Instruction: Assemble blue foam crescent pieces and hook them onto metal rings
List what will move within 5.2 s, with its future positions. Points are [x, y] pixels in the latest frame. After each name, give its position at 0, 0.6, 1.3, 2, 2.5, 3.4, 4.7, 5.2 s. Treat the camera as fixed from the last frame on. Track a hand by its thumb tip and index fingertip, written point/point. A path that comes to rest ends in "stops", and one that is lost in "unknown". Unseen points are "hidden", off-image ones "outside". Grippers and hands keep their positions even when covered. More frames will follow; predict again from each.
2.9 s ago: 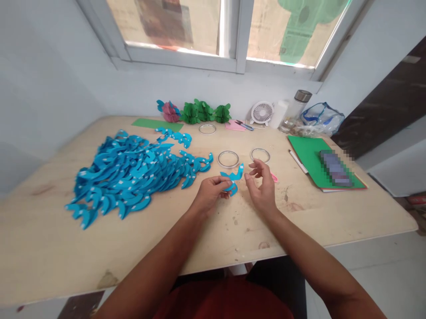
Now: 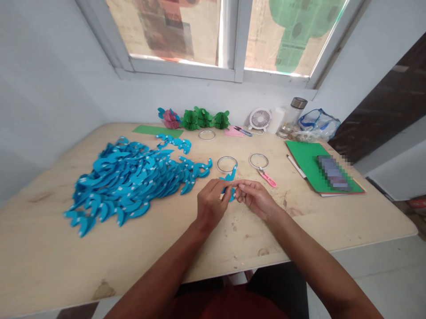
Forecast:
left hand: [230, 189]/[234, 189] [233, 187]/[234, 187] [235, 189]/[237, 187] [230, 183]/[225, 173] [237, 189]/[234, 184] [235, 188]/[238, 188] stops
right hand: [240, 186]/[232, 185] [238, 186]/[238, 184] [238, 188]/[240, 190] [238, 187]/[240, 189] [242, 183]/[243, 184] [237, 188]/[238, 189] stops

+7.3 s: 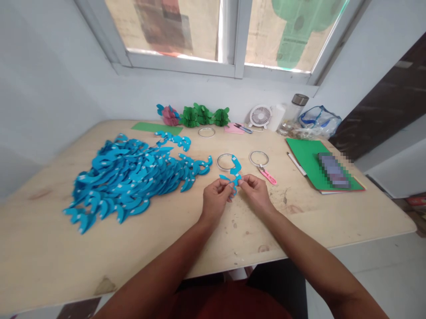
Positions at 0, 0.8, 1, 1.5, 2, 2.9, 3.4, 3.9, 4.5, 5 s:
joined blue foam crescent pieces: [235, 178] [235, 178] [235, 178] [232, 179] [228, 181] [226, 184] [230, 187] [233, 190] stops
left hand: [236, 184]/[233, 187] [232, 181]/[233, 186] [234, 183]/[233, 187] [229, 179]/[226, 173] [231, 181]/[227, 175] [226, 178]/[221, 177] [232, 185]/[227, 174] [234, 189]/[233, 177] [239, 187]/[236, 183] [236, 186]/[233, 187]
right hand: [239, 182]/[239, 186] [239, 181]/[240, 185] [239, 181]/[240, 185] [238, 184]/[238, 187] [234, 187]/[236, 191] [243, 177]/[239, 183] [251, 173]/[246, 173] [245, 179]/[243, 173] [239, 184]/[238, 177] [239, 184]/[238, 177]

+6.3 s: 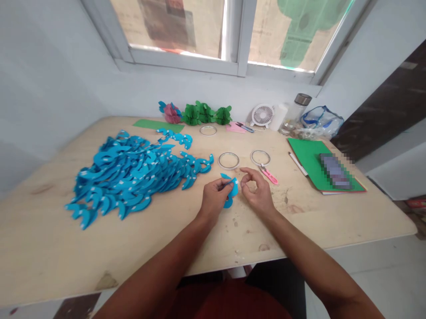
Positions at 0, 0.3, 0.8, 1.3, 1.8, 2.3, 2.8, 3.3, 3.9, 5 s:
right hand: [244, 186]/[240, 171] [243, 183]/[239, 176] [241, 183]/[241, 186] [240, 184]/[240, 187] [240, 185]/[240, 188] [241, 186]/[240, 189] [240, 186]/[240, 189] [239, 185]/[240, 189] [243, 181]/[243, 184] [239, 186]/[241, 189]

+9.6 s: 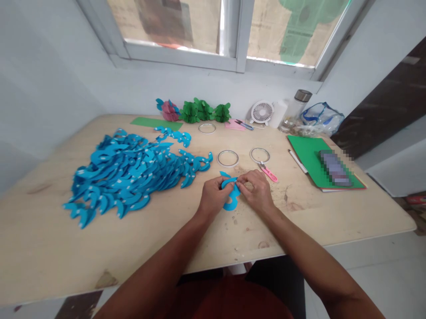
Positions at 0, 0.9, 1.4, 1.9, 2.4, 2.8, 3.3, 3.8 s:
left hand: [234, 184]/[234, 188] [235, 184]/[235, 187] [233, 185]/[233, 188] [234, 185]/[235, 187] [235, 182]/[232, 185] [231, 181]/[233, 181] [236, 181]/[236, 177] [235, 183]/[235, 184]

